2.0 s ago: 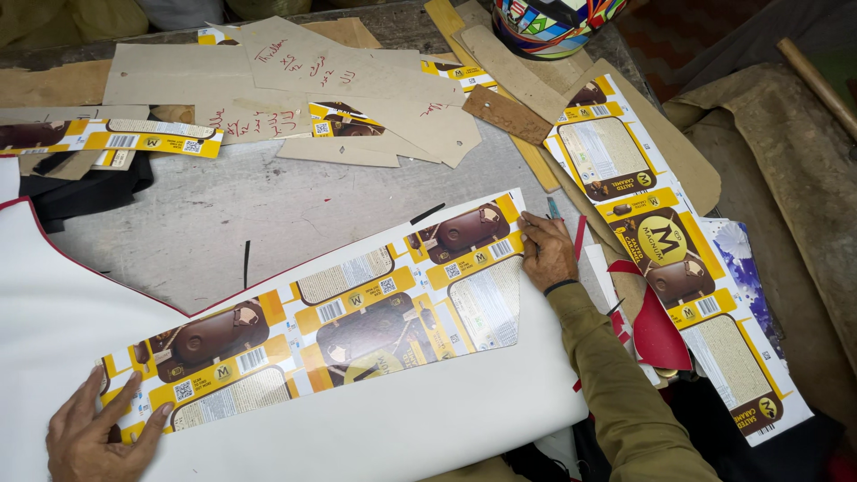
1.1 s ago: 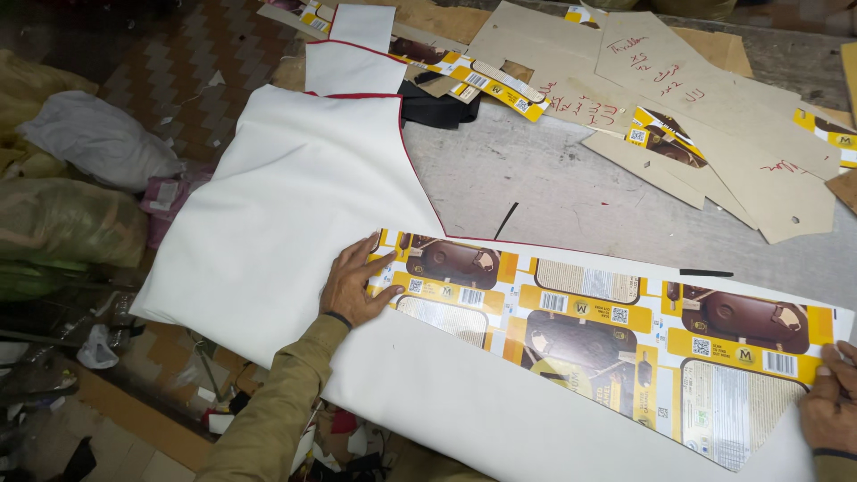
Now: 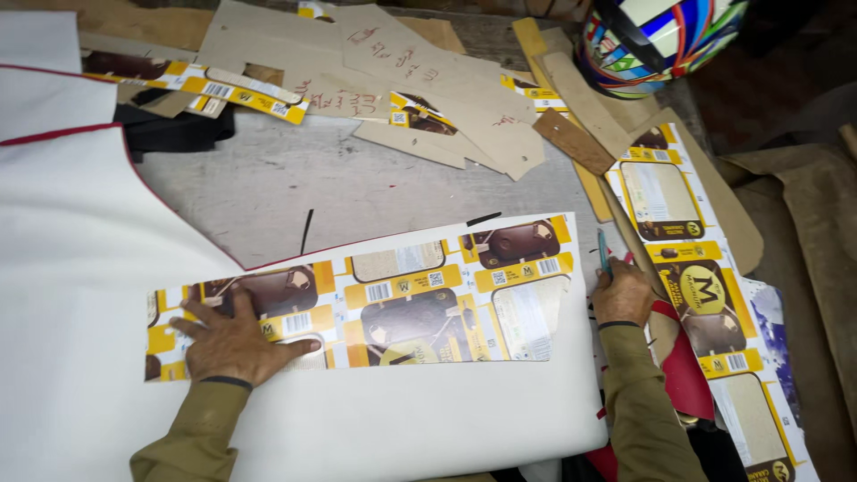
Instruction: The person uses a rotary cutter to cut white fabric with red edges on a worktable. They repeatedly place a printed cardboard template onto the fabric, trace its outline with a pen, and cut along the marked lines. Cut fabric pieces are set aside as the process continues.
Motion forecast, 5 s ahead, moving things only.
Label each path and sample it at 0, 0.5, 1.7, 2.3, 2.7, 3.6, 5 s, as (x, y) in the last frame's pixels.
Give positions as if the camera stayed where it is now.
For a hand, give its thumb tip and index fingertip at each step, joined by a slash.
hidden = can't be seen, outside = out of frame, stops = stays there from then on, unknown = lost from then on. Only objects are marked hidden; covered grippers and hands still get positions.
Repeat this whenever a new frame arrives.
teal-handled cutter: (603, 252) (646, 232) (563, 257) (570, 253) (511, 246) hidden hidden
left hand: (316, 344)/(237, 285) (308, 342)/(235, 288) (299, 344)/(225, 293) (309, 345)/(228, 284) (316, 345)/(202, 298) (316, 336)/(255, 297) (296, 361)/(190, 321)
right hand: (603, 270)/(613, 257) (627, 255)/(643, 234) (553, 256)/(559, 239) (555, 256)/(568, 236) (505, 224)/(500, 213) (190, 286)/(183, 282) (459, 253)/(450, 247)

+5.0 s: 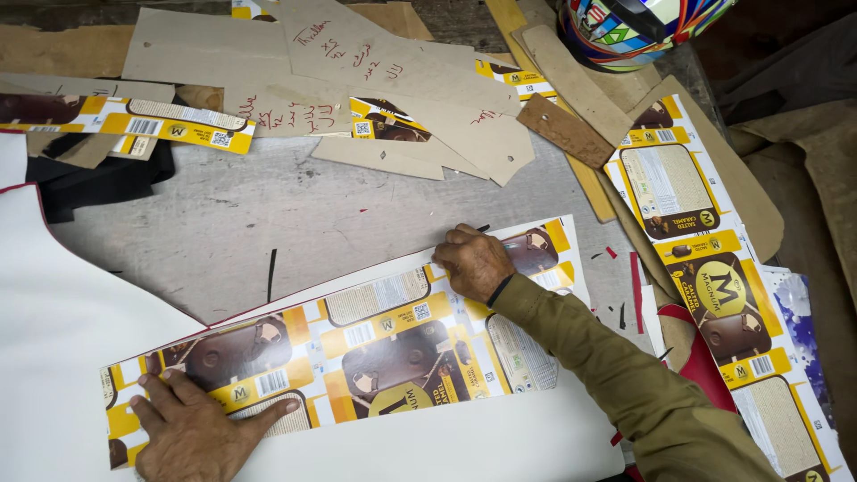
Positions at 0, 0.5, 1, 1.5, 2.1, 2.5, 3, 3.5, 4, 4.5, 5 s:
teal-handled cutter: hidden hidden hidden (567, 296) (585, 294) (585, 259) (570, 230) (573, 272) (570, 314) (556, 367) (548, 400)
left hand: (287, 403)/(166, 375) (272, 410)/(151, 382) (274, 400)/(153, 367) (283, 388)/(169, 363) (532, 326)/(547, 247) (529, 326)/(549, 225) (531, 333)/(548, 225) stops
right hand: (449, 265)/(438, 260) (537, 237)/(530, 233) (590, 210)/(580, 210) (541, 313)/(553, 281) (562, 299)/(572, 271) (577, 269)/(587, 241) (562, 232)/(560, 214) (567, 277)/(571, 255) (561, 315)/(569, 297) (548, 363)/(557, 344) (541, 399)/(551, 376)

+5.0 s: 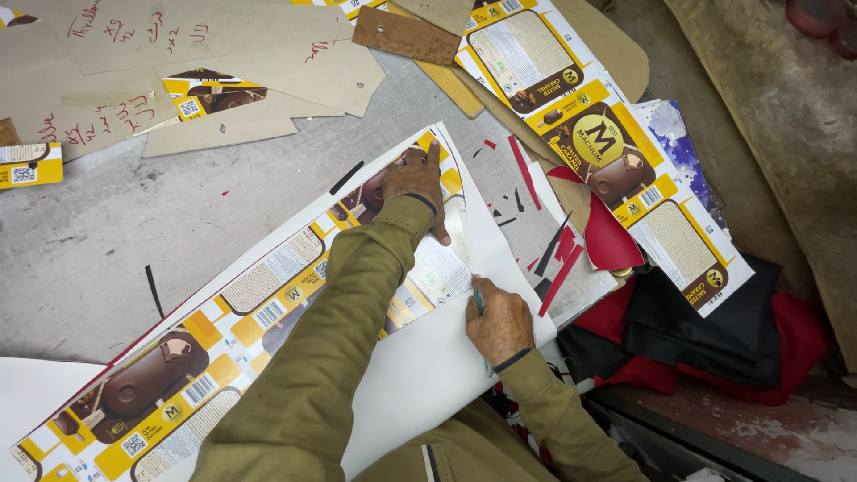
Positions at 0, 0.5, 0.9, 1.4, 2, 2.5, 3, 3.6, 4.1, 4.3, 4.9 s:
teal-handled cutter: (479, 301) (487, 317) (460, 283) (467, 270) (313, 380) (82, 449) outside outside (159, 476) (163, 475) (322, 386)
left hand: (447, 247)/(428, 140) (445, 246)/(428, 142) (437, 240)/(425, 152) (118, 393)/(149, 345) (140, 370)/(178, 348) (153, 371)/(216, 331) (168, 354)/(177, 352) (154, 424)/(197, 343) (157, 433)/(205, 334) (180, 381)/(219, 327) (92, 452)/(187, 355)
right hand: (472, 303)/(476, 280) (483, 323)/(483, 301) (443, 292)/(456, 266) (449, 282)/(470, 254) (329, 391)/(322, 378) (88, 443)/(89, 416) outside/(129, 456) outside outside outside (298, 418)/(272, 406)

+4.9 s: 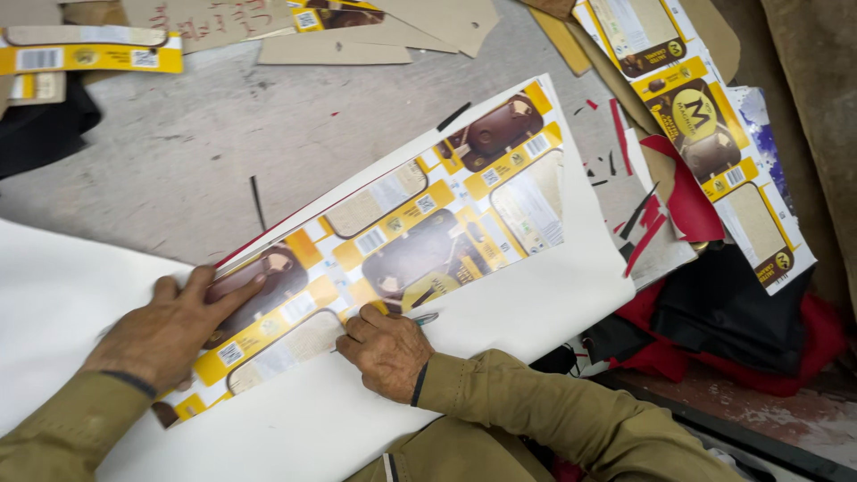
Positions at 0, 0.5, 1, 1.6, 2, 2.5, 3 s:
long yellow printed cardboard template: (375, 254) (375, 254) (375, 254) (375, 254) (373, 238) (375, 234) (676, 64)
teal-handled cutter: (402, 327) (566, 246) (697, 220) (581, 233) (619, 114) (619, 114) hidden
left hand: (170, 363)/(265, 280) (173, 403)/(214, 309) (201, 385)/(209, 301) (162, 382)/(222, 289) (143, 376)/(198, 276) (205, 362)/(143, 307) (197, 337)/(155, 310)
right hand: (370, 357)/(346, 342) (528, 273)/(507, 265) (642, 225)/(628, 219) (596, 236)/(577, 234) (511, 213)/(550, 166) (537, 198)/(533, 181) (734, 202)/(737, 201)

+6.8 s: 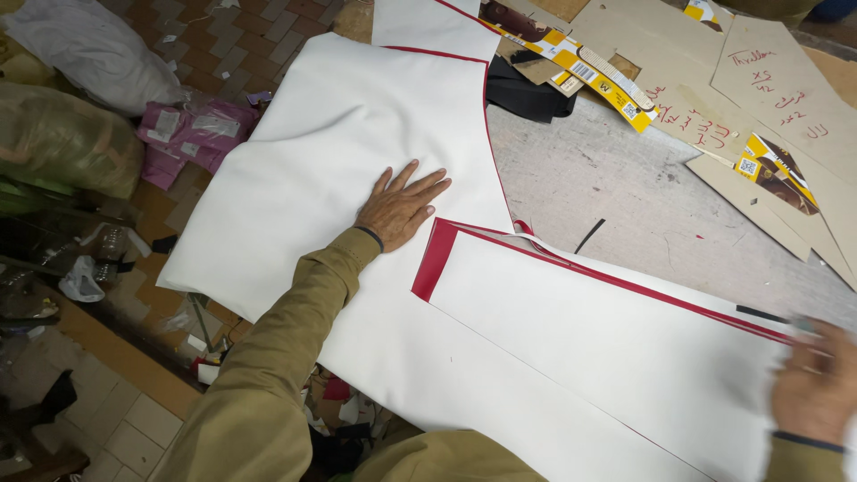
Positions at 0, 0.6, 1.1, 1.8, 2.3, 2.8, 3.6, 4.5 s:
teal-handled cutter: hidden (523, 244) (551, 247) (585, 270) (595, 247) hidden hidden outside
tapered white fabric panel with red edges: (616, 355) (616, 355) (616, 355) (652, 369) (638, 360) (634, 347) (641, 356) (641, 337)
left hand: (432, 207)/(450, 182) (440, 208)/(458, 183) (441, 210)/(459, 187) (445, 210)/(457, 188) (462, 295)/(478, 250) (465, 295)/(479, 248) (465, 292)/(478, 244) (489, 277)/(479, 247)

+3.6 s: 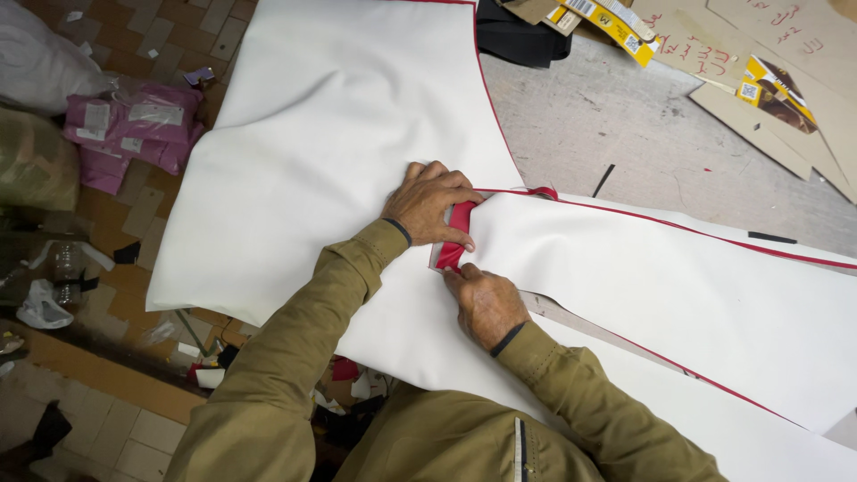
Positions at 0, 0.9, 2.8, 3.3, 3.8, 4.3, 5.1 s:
teal-handled cutter: hidden (782, 397) hidden (510, 204) (537, 224) (651, 232) outside
tapered white fabric panel with red edges: (656, 295) (664, 280) outside outside stops
long thin red and white fabric strip: (696, 228) (696, 228) (696, 228) (696, 228) (696, 228) (714, 218) hidden
left hand: (472, 257)/(478, 206) (496, 238)/(480, 209) outside (465, 177)/(468, 166) (470, 178)/(473, 166) (472, 183)/(478, 162) (425, 196)/(407, 135)
right hand: (467, 297)/(447, 272) (749, 382)/(795, 388) (746, 354)/(771, 352) (508, 216)/(513, 182) (551, 235)/(537, 208) (656, 241)/(664, 224) (806, 459)/outside

